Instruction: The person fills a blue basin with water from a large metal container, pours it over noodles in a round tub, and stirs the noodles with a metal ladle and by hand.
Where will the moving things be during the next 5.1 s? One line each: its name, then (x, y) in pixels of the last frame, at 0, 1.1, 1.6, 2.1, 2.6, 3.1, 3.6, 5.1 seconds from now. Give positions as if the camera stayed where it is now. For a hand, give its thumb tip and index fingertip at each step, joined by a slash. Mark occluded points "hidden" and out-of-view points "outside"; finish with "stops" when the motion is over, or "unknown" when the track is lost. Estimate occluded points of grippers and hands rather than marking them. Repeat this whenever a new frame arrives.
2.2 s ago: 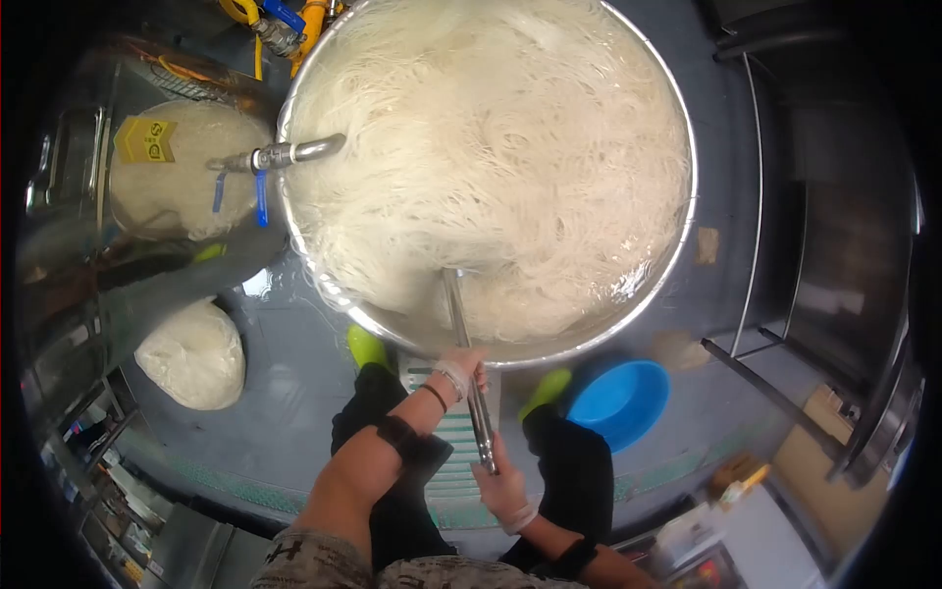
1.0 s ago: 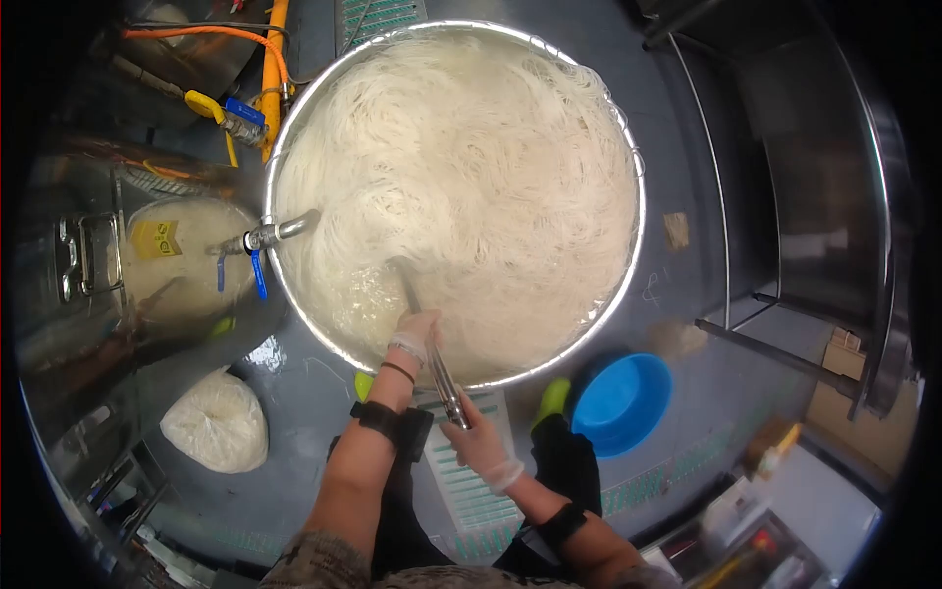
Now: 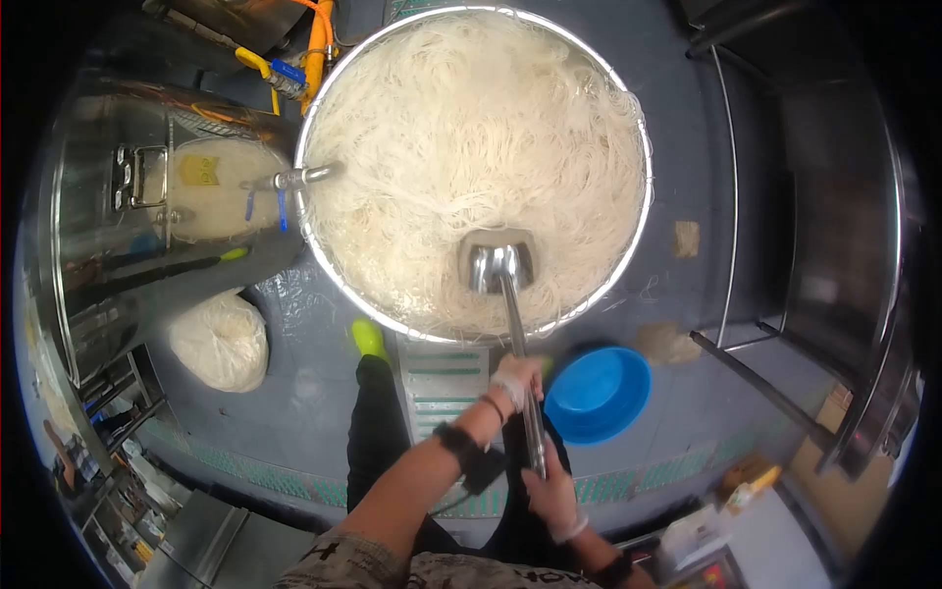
long-handled metal ladle: (514, 317) (411, 293) (394, 311) (392, 311) (343, 331) (450, 326) (431, 301) (650, 315)
white noodles: (474, 169) (539, 182) (382, 211) (463, 220) (349, 294) (477, 177) stops
left hand: (539, 360)/(534, 367) (435, 360)/(430, 358) (413, 368)/(412, 365) (415, 369)/(413, 363) (378, 410)/(375, 399) (472, 403)/(460, 397) (451, 358)/(451, 376) (527, 353)/(536, 343)
right hand: (524, 474)/(546, 440) (552, 172)/(557, 171) (436, 188)/(433, 176) (491, 214)/(501, 190) (454, 294)/(467, 244) (666, 393)/(665, 385) (648, 288)/(649, 295) (805, 271)/(748, 270)

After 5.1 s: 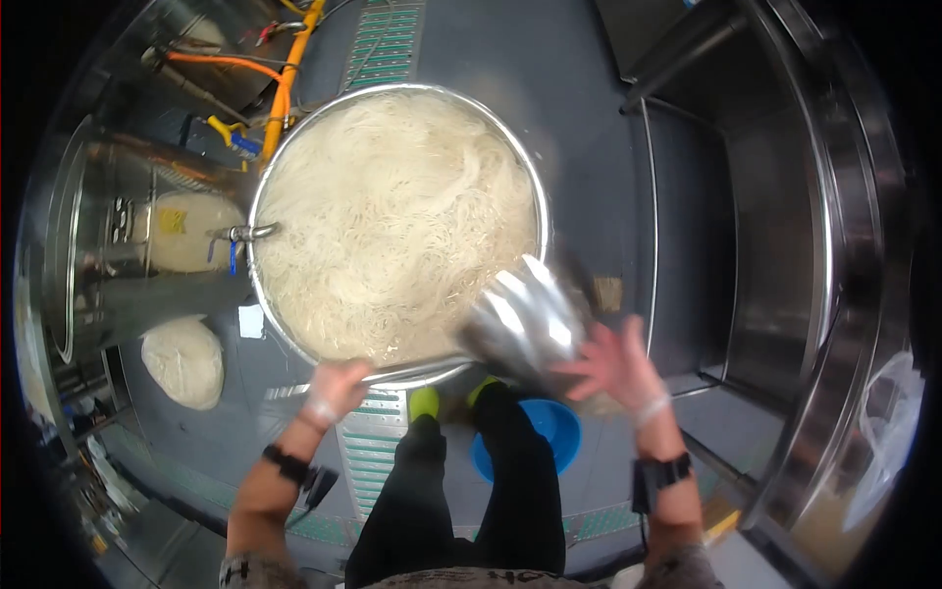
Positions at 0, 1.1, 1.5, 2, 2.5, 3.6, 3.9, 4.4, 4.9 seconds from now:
long-handled metal ladle: (449, 359) (562, 283) (551, 279) (537, 300) (493, 297) (572, 291) (536, 254) (476, 261) (421, 296)
left hand: (364, 383)/(368, 376) (543, 264)/(544, 267) (529, 263)/(528, 266) (510, 278)/(508, 282) (472, 269)/(470, 277) (563, 278)/(565, 287) (524, 239)/(527, 245) (454, 246)/(454, 251) (414, 272)/(411, 268)
right hand: (635, 317)/(576, 321) (618, 317)/(628, 269) (614, 307)/(621, 270) (610, 338)/(620, 304) (574, 342)/(588, 309) (689, 373)/(714, 307) (584, 303)/(602, 251) (548, 291)/(556, 247) (494, 376)/(503, 350)

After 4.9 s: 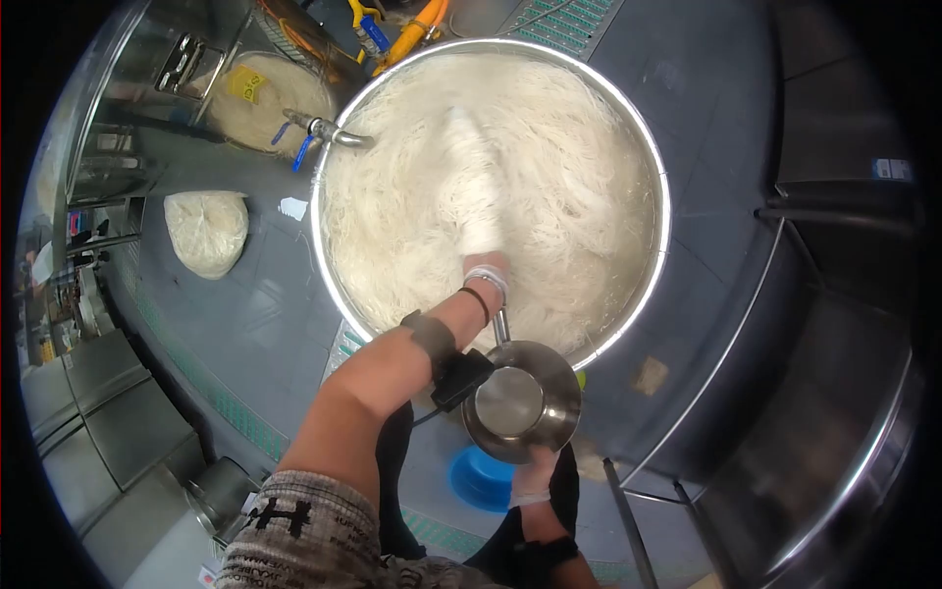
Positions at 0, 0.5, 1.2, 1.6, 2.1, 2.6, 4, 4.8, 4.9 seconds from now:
long-handled metal ladle: (499, 317) (600, 362) (636, 384) (597, 324) (523, 320) (464, 330) (326, 357) (306, 428) (305, 427)
white noodles: (489, 203) (489, 203) (489, 203) (489, 203) (489, 203) (489, 203) (487, 224) (709, 249) (773, 215)
left hand: (503, 281)/(501, 274) (609, 358)/(604, 360) (664, 400)/(655, 404) (610, 322)/(607, 330) (527, 298)/(523, 305) (470, 305)/(463, 311) (360, 368)/(352, 372) (336, 429)/(328, 431) (335, 428)/(327, 430)
right hand: (533, 447)/(553, 418) (610, 543)/(655, 510) (660, 549)/(727, 509) (616, 416)/(663, 377) (554, 415)/(595, 373) (499, 453)/(552, 409) (408, 240)/(398, 206) unknown

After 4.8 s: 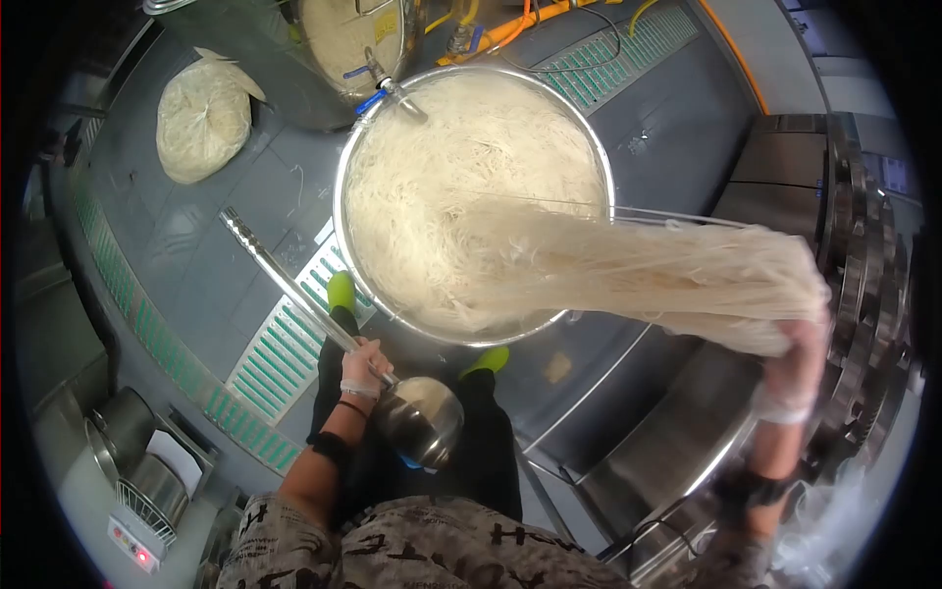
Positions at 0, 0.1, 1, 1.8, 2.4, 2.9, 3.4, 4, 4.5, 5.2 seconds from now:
long-handled metal ladle: (343, 339) (344, 337) (355, 345) (398, 317) (446, 309) (445, 307) (422, 260) (418, 239) (422, 232) (435, 268)
white noodles: (648, 272) (686, 265) (528, 257) (474, 203) stops
left hand: (376, 341)/(366, 343) (378, 340)/(367, 341) (389, 348)/(378, 348) (432, 322)/(422, 325) (456, 319)/(448, 333) (450, 319)/(441, 344) (432, 269)/(420, 282) (426, 241)/(418, 245) (426, 244)/(423, 244) (432, 276)/(432, 277)
right hand: (792, 319)/(794, 259) (849, 309)/(846, 255) (566, 233)/(559, 227) (527, 381)/(530, 358) (501, 404)/(505, 384) (467, 414)/(505, 391) (410, 298)/(436, 318) (400, 275)/(427, 283) (393, 280)/(422, 289) (384, 336)/(407, 341)

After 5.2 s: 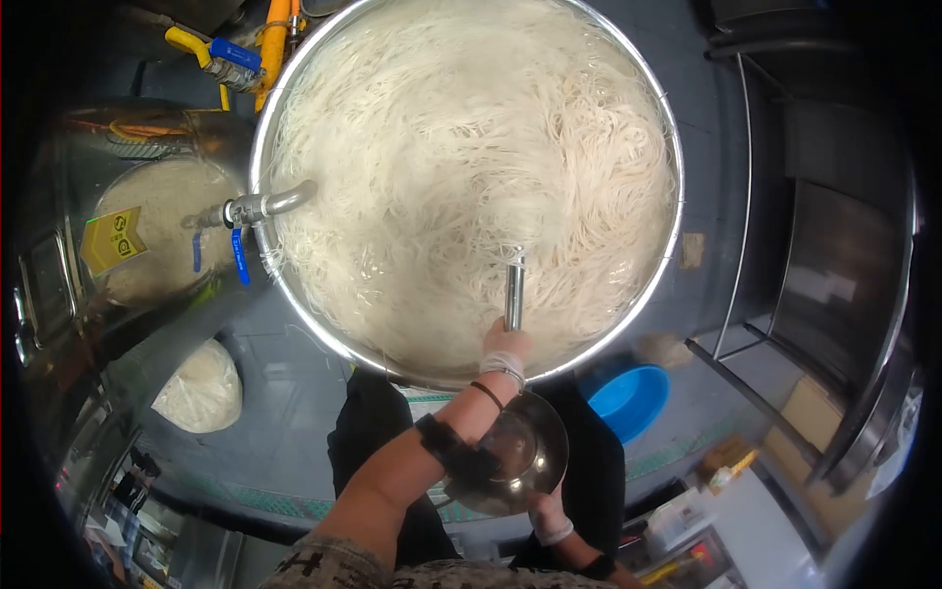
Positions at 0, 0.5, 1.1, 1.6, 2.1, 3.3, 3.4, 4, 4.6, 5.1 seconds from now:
long-handled metal ladle: (512, 331) (516, 358) (424, 412) (413, 403) (411, 396) (409, 389) (408, 388) (411, 381) (411, 378) (418, 369)
white noodles: (471, 184) (471, 184) (471, 184) (502, 226) (623, 205) (607, 173) (495, 202) (630, 176) (486, 192) (595, 191)
left hand: (517, 337)/(517, 334) (530, 375)/(524, 370) (447, 411)/(433, 404) (434, 410)/(421, 402) (433, 403)/(420, 395) (432, 393)/(418, 385) (430, 394)/(419, 387) (433, 387)/(423, 382) (434, 384)/(424, 375) (438, 376)/(428, 370)
right hand: (528, 494)/(552, 441) (523, 521)/(556, 467) (525, 461)/(530, 405) (504, 231)/(507, 224) (675, 218)/(692, 201) (649, 186)/(658, 153) (542, 225)/(529, 196) (750, 163)/(725, 146) (489, 195)/(478, 184) (707, 184)/(682, 161)

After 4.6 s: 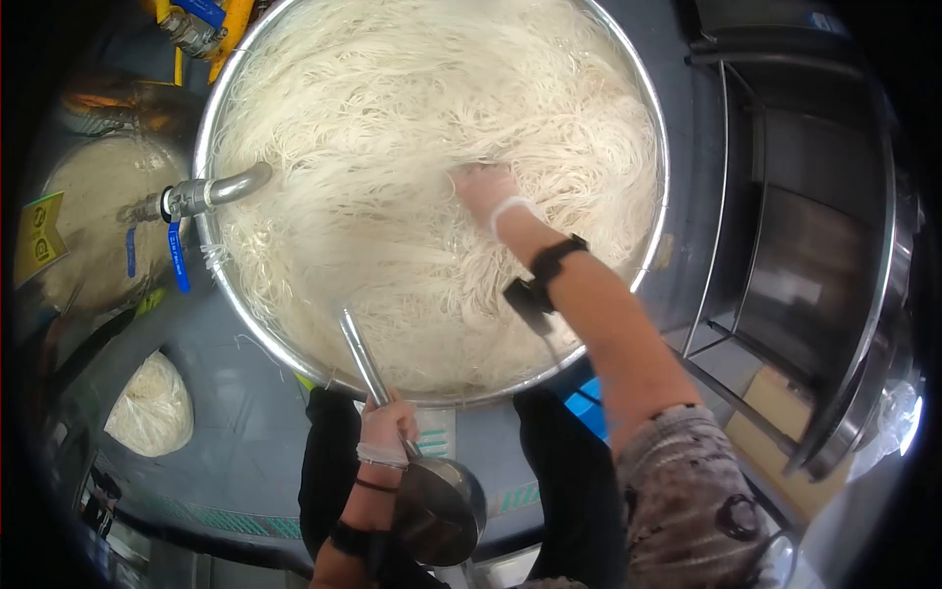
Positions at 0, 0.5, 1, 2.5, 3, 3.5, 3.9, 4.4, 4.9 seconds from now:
long-handled metal ladle: (383, 401) (390, 390) (386, 399) (540, 462) (563, 348) (493, 295) (457, 285) (428, 416) (410, 443)
white noodles: (464, 184) (616, 186) (457, 183) (486, 168) stops
left hand: (410, 407)/(398, 396) (414, 396)/(402, 390) (412, 410)/(400, 401) (577, 469)/(557, 479) (545, 308)/(538, 333) (495, 286)/(491, 294) (482, 287)/(460, 289) (471, 426)/(453, 428) (454, 463)/(438, 462)
right hand: (467, 187)/(455, 174) (743, 189)/(712, 161) (494, 191)/(480, 179) (642, 506)/(611, 457) (623, 504)/(675, 425) (559, 460)/(605, 394) (547, 501)/(597, 415) (585, 541)/(592, 467) (554, 184)/(570, 149)

